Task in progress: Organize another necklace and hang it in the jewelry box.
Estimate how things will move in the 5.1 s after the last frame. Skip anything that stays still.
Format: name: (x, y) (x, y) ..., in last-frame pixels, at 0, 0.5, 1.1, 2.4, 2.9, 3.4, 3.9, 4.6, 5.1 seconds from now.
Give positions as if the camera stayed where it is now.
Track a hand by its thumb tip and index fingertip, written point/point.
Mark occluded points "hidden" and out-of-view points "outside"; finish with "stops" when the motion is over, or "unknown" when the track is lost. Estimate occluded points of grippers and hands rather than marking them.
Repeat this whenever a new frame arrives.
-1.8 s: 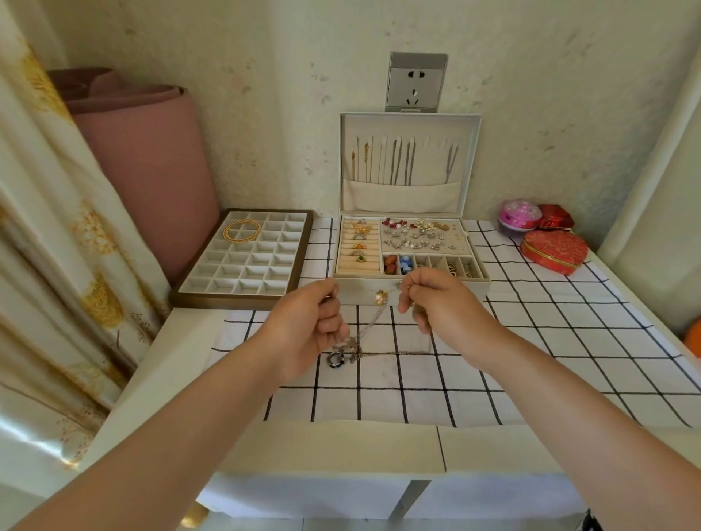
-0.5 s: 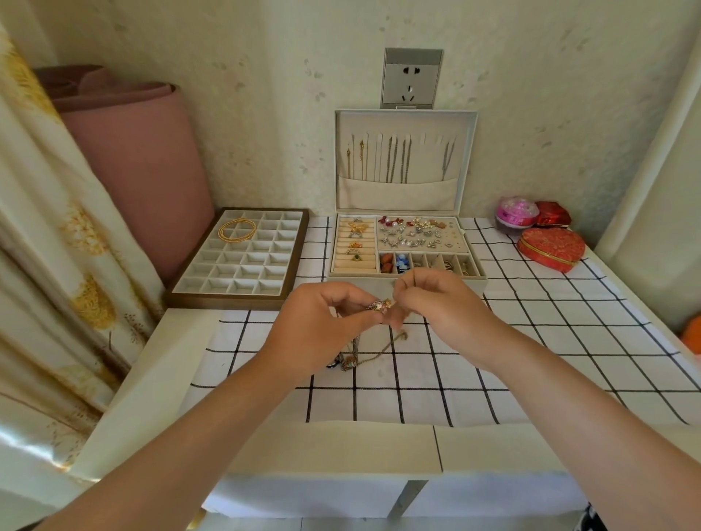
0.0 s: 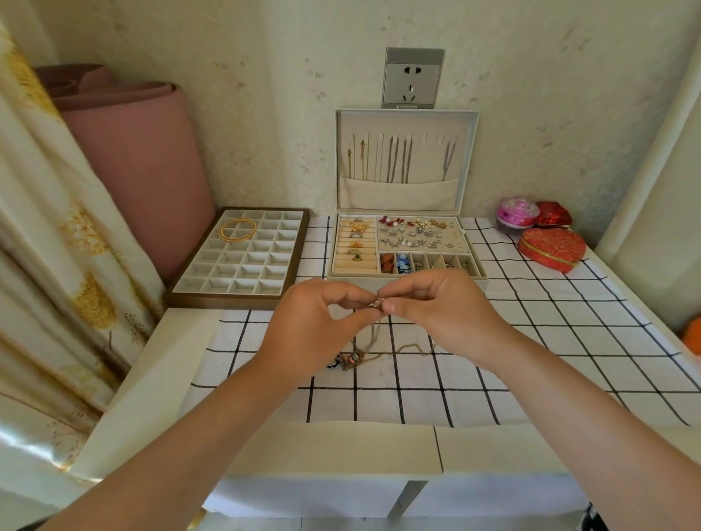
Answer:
gold necklace with small pendant: (376, 328) (377, 320) (376, 318) (398, 324) (373, 353) (365, 351) (385, 353) (399, 355) (399, 345)
silver necklace with dark ring pendant: (341, 360) (341, 360) (341, 360) (341, 360) (341, 360) (331, 374) (353, 373) (401, 364) (401, 355)
left hand: (382, 311)/(385, 300) (373, 297)/(375, 293) (363, 285)/(369, 282) (321, 288)/(338, 297) (302, 331)/(301, 354) (337, 340)/(356, 333) (289, 335)/(305, 332) (394, 345)/(394, 336) (379, 323)/(386, 337)
right hand: (383, 304)/(374, 296) (384, 299)/(378, 284) (387, 294)/(384, 281) (421, 295)/(397, 289) (419, 341)/(442, 350) (361, 358)/(363, 345) (418, 359)/(423, 353) (404, 354)/(403, 351) (406, 345)/(405, 347)

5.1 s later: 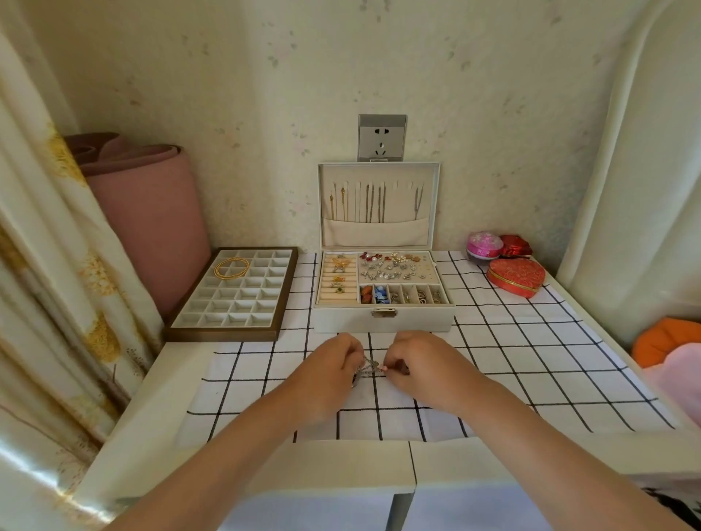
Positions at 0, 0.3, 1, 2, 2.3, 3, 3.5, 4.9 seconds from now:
gold necklace with small pendant: (377, 368) (371, 332) (357, 339) (342, 390) (319, 393) (335, 388) (336, 382) (394, 380)
silver necklace with dark ring pendant: (366, 370) (362, 357) (335, 351) (314, 375) (320, 371) (319, 373) (322, 383) (349, 315)
left hand: (358, 348)/(364, 361) (335, 319)/(342, 321) (289, 286)/(279, 302) (291, 340)/(284, 355) (310, 388)/(316, 378) (318, 378)/(338, 375) (324, 375)/(335, 374) (287, 238)/(302, 247)
right hand: (384, 368)/(384, 371) (397, 322)/(388, 332) (383, 367)/(375, 354) (386, 364)/(364, 350) (321, 397)/(322, 388) (336, 370)/(334, 378) (342, 379)/(343, 383) (364, 327)/(359, 336)

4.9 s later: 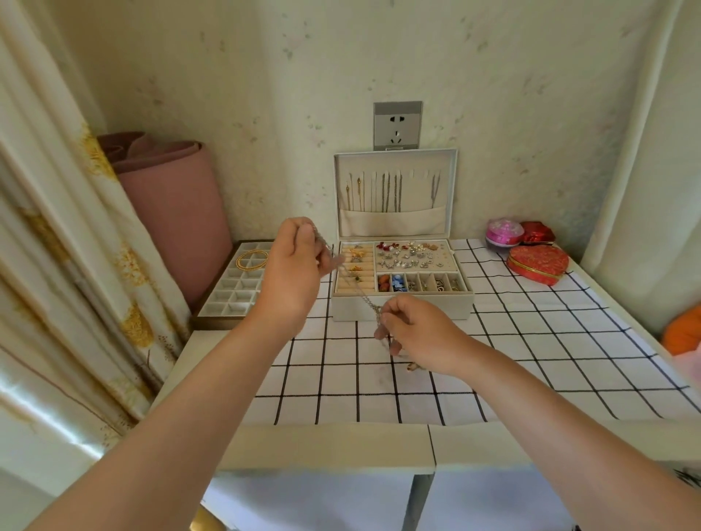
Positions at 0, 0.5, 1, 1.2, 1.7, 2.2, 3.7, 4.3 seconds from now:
gold necklace with small pendant: (413, 366) (420, 365) (427, 359) (430, 357) (440, 368) (439, 369) (434, 354) (433, 357)
silver necklace with dark ring pendant: (367, 301) (374, 329) (385, 345) (375, 335) (370, 360) (312, 339) (363, 344) (363, 344)
left hand: (305, 227)/(321, 235) (308, 227)/(322, 237) (375, 309)/(386, 314) (375, 301)/(373, 305) (340, 246)/(347, 252) (321, 249)/(327, 262) (386, 301)/(389, 297) (384, 307)/(389, 307)
right hand: (382, 314)/(378, 323) (384, 318)/(384, 326) (395, 296)/(393, 305) (400, 298)/(396, 303) (403, 313)/(390, 313) (386, 312)/(377, 310) (395, 293)/(399, 289) (390, 300)/(386, 303)

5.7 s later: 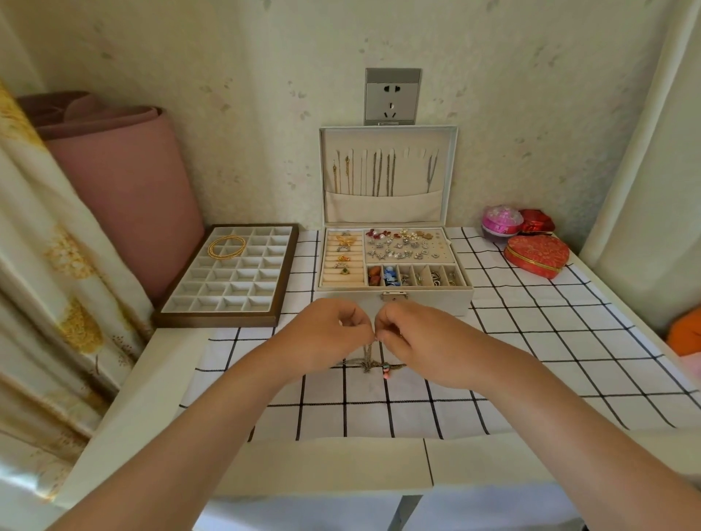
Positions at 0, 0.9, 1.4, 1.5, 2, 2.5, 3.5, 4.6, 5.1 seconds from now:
gold necklace with small pendant: (381, 361) (405, 359) (419, 358) (422, 359) (428, 361) (406, 361) (496, 304) (446, 324) (436, 348)
left hand: (374, 332)/(374, 337) (403, 322)/(402, 324) (398, 315)/(407, 322) (399, 314)/(408, 323) (410, 331)/(417, 330) (396, 378)/(389, 352) (324, 346)/(328, 337) (412, 302)/(414, 318) (433, 276)/(427, 313)
right hand: (376, 331)/(378, 335) (397, 327)/(395, 327) (443, 352)/(445, 364) (452, 347)/(454, 363) (455, 347)/(469, 356) (425, 362)/(425, 352) (484, 287)/(479, 298) (460, 322)/(456, 316) (464, 344)/(443, 304)

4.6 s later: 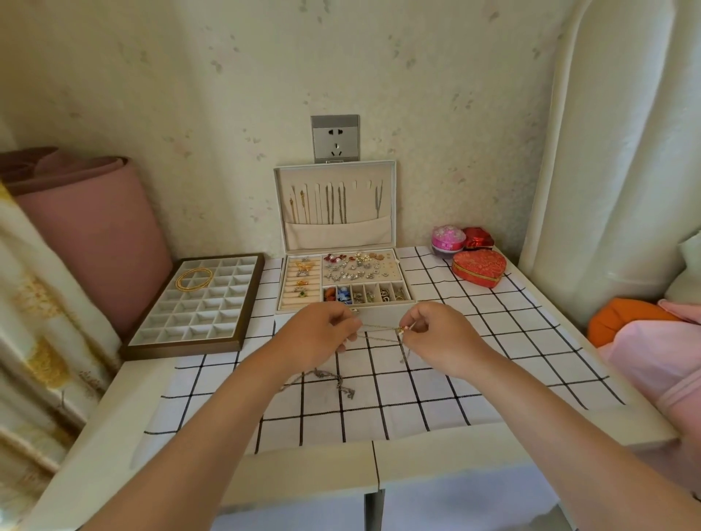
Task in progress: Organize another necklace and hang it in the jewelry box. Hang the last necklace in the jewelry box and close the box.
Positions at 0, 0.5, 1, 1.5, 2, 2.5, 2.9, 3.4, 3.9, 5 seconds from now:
gold necklace with small pendant: (389, 335) (380, 357) (397, 360) (434, 359) (440, 354) (444, 266) (414, 243) (361, 230) (359, 201) (381, 225)
left hand: (358, 318)/(359, 332) (370, 293)/(365, 326) (372, 276)/(367, 292) (391, 295)/(397, 304) (415, 235)/(434, 249) (407, 191)/(419, 194) (366, 181)/(366, 192) (347, 186)/(350, 197) (356, 203)/(359, 212) (354, 224)/(350, 217)
right hand: (403, 332)/(399, 327) (407, 352)/(389, 317) (403, 284)/(410, 307) (446, 260)/(442, 282) (430, 228)/(462, 243) (443, 179)/(430, 190) (392, 178)/(391, 178) (365, 169)/(368, 173) (363, 206)/(366, 215) (401, 225)/(403, 233)

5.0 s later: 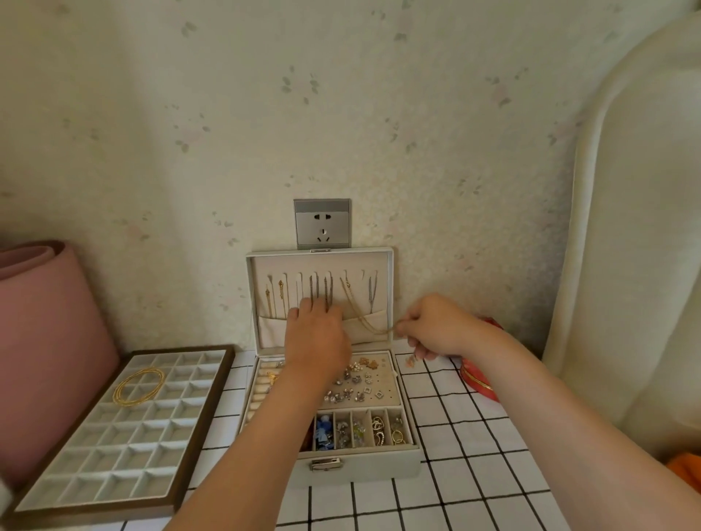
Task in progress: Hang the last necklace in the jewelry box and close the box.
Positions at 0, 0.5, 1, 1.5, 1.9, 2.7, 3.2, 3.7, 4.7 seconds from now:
gold necklace with small pendant: (375, 326) (350, 305) (347, 293) stops
silver necklace with dark ring pendant: outside outside outside outside outside outside outside outside (452, 414)
left hand: (342, 324)/(338, 312) (334, 325)/(336, 316) (334, 331)/(336, 311) (283, 434)/(290, 442) outside (232, 516)/outside (246, 444)/(236, 478) (463, 392)/(476, 432) (417, 308)/(419, 280)
right hand: (400, 328)/(402, 338) (343, 286)/(343, 300) (348, 319)/(336, 322) (295, 439)/(286, 451) outside (252, 491)/outside (405, 434)/(405, 464) (496, 301)/(486, 322) (426, 313)/(415, 326)

